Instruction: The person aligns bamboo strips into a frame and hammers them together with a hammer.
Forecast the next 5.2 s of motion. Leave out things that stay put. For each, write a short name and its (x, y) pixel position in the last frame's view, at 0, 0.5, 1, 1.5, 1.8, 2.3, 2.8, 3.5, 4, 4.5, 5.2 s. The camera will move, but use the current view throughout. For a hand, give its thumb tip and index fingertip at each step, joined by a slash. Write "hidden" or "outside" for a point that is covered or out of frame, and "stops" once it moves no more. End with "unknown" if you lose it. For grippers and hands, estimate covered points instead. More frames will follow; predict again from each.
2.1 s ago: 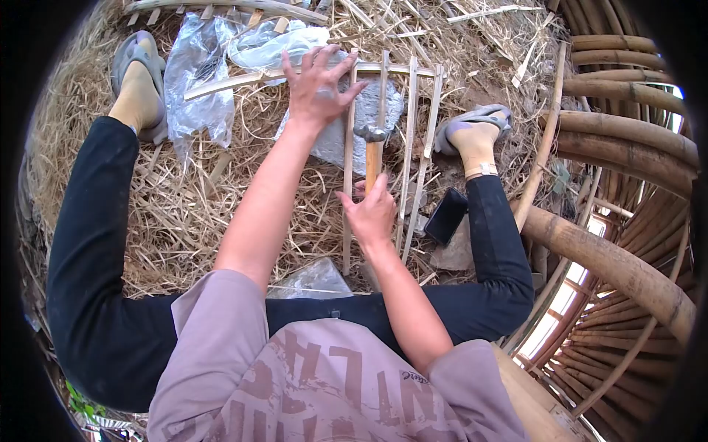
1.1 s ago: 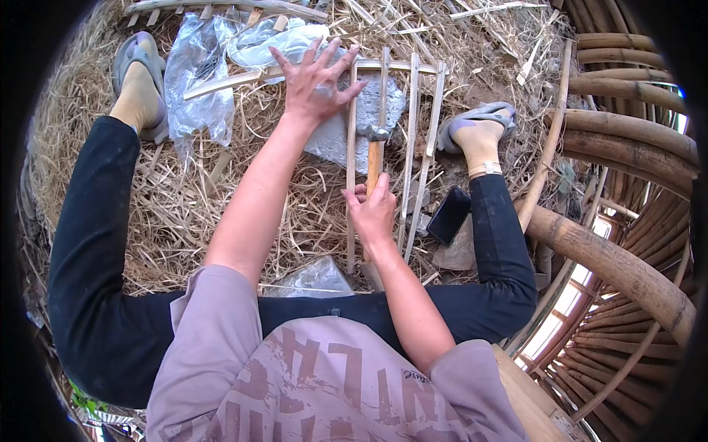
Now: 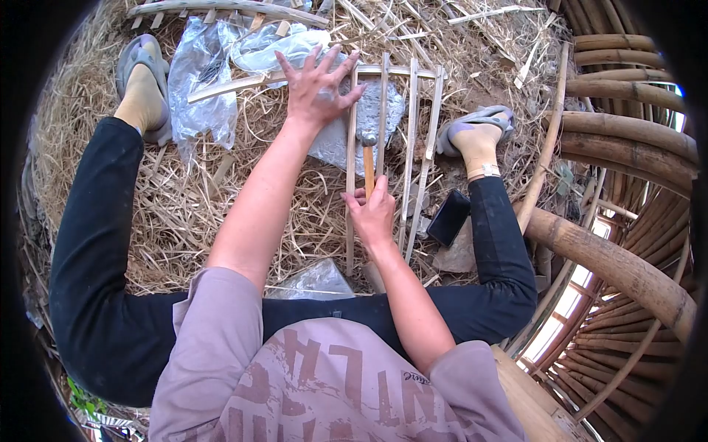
ball-peen hammer with wooden handle: (368, 164) (368, 164) (369, 164) (395, 98) (385, 67) (382, 73) (393, 64) (380, 73) (382, 78) (400, 66) (381, 75)
right hand: (344, 194)/(367, 187) (345, 193)/(366, 186) (355, 183)/(370, 184) (388, 123)/(396, 125) (387, 88)/(396, 91) (389, 97)/(397, 100) (388, 90)/(396, 93) (390, 88)/(397, 93) (389, 94)/(398, 95) (395, 90)/(402, 94) (386, 93)/(395, 96)

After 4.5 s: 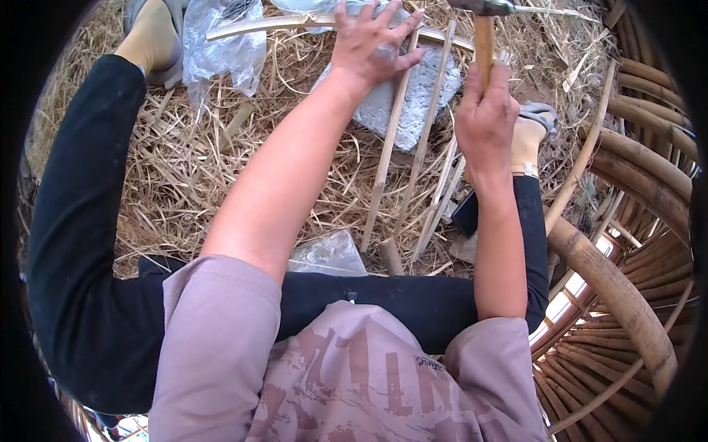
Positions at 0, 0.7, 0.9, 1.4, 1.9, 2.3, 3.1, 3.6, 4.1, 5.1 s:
ball-peen hammer with wooden handle: (483, 42) (456, 45) (491, 30) (487, 42) (460, 43) (474, 44) (468, 42) (477, 46) (484, 45) (461, 44)
right hand: (473, 67)/(477, 73) (460, 66)/(466, 72) (481, 48)/(483, 56) (472, 69)/(479, 71) (460, 70)/(466, 71) (464, 66)/(469, 70) (460, 69)/(468, 74) (455, 72)/(461, 75) (466, 66)/(469, 73) (460, 61)/(465, 66)

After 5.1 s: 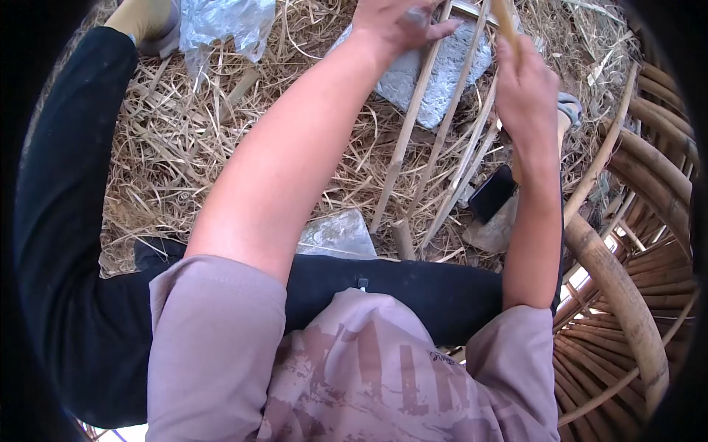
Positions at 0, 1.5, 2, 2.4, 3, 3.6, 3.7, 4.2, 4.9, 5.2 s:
ball-peen hammer with wooden handle: (503, 19) (548, 12) (515, 9) (532, 3) (516, 3) (496, 27) (512, 25) (503, 20) (510, 21) (506, 24)
right hand: (503, 36)/(505, 43) (541, 17)/(538, 33) (516, 17)/(516, 29) (534, 6)/(533, 20) outside/(529, 24) (501, 48)/(508, 52) (510, 48)/(515, 53) (514, 43)/(516, 40) (514, 41)/(518, 39) (510, 50)/(518, 47)

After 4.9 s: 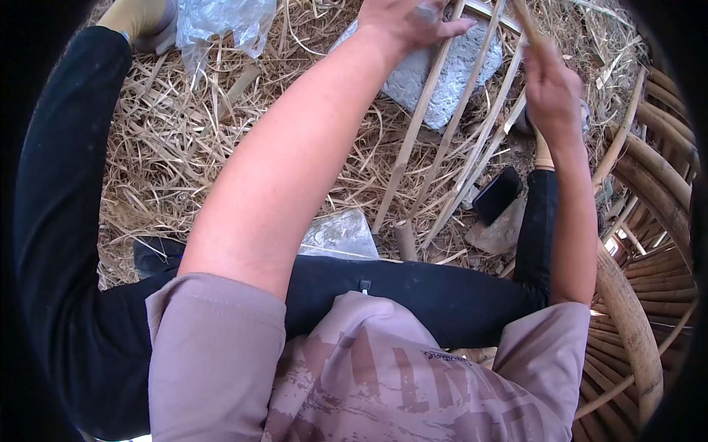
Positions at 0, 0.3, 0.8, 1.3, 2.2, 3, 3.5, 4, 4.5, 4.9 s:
ball-peen hammer with wooden handle: (525, 23) (520, 26) (532, 33) (527, 36) (542, 45) (525, 60) (509, 62) (522, 43) (545, 45) (513, 42)
right hand: (528, 45)/(533, 43) (524, 54)/(531, 51) (526, 53)/(531, 57) (517, 58)/(517, 57) (531, 65)/(539, 66) (534, 66)/(547, 62) (524, 67)/(536, 62) (528, 57)/(539, 55) (539, 56)/(548, 53) (513, 61)/(525, 65)

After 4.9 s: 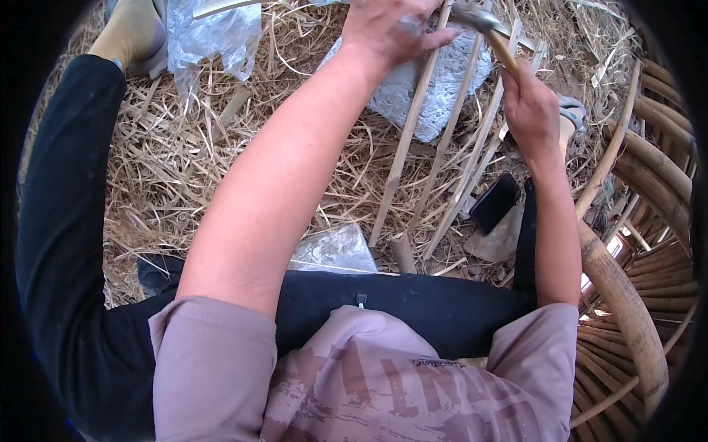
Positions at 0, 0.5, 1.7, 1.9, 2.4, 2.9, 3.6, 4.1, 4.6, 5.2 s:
ball-peen hammer with wooden handle: (500, 49) (507, 48) (515, 50) (501, 46) (488, 62) (503, 39) (510, 51) (521, 36) (529, 36) (510, 60)
right hand: (500, 69)/(513, 71) (503, 69)/(513, 69) (506, 68)/(516, 72) (503, 72)/(510, 74) (500, 75)/(514, 74) (513, 61)/(525, 63) (513, 71)/(523, 70) (521, 56)/(529, 60) (522, 59)/(522, 60) (505, 73)/(515, 71)

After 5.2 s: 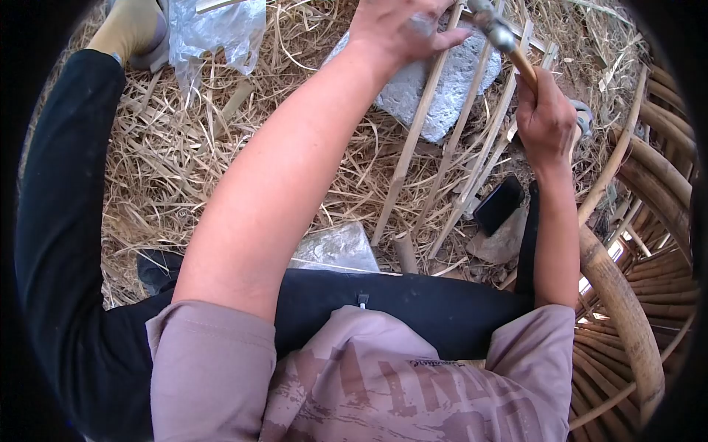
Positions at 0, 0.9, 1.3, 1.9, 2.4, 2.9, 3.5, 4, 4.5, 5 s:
ball-peen hammer with wooden handle: (521, 62) (520, 53) (516, 73) (511, 67) (536, 52) (534, 41) (576, 44) (545, 28) (569, 35) (503, 59)
left hand: (468, 31)/outside (456, 30)/outside (460, 31)/outside (462, 29)/outside (463, 28)/outside (469, 31)/outside (465, 32)/outside (469, 30)/outside (467, 28)/outside (449, 21)/outside
right hand: (516, 75)/(527, 73) (526, 66)/(539, 69) (526, 68)/(540, 72) (521, 68)/(535, 71) (525, 68)/(533, 66) (526, 57)/(527, 54) (557, 60)/(543, 54) (544, 45)/(534, 42) (554, 58)/(551, 60) (515, 78)/(530, 70)

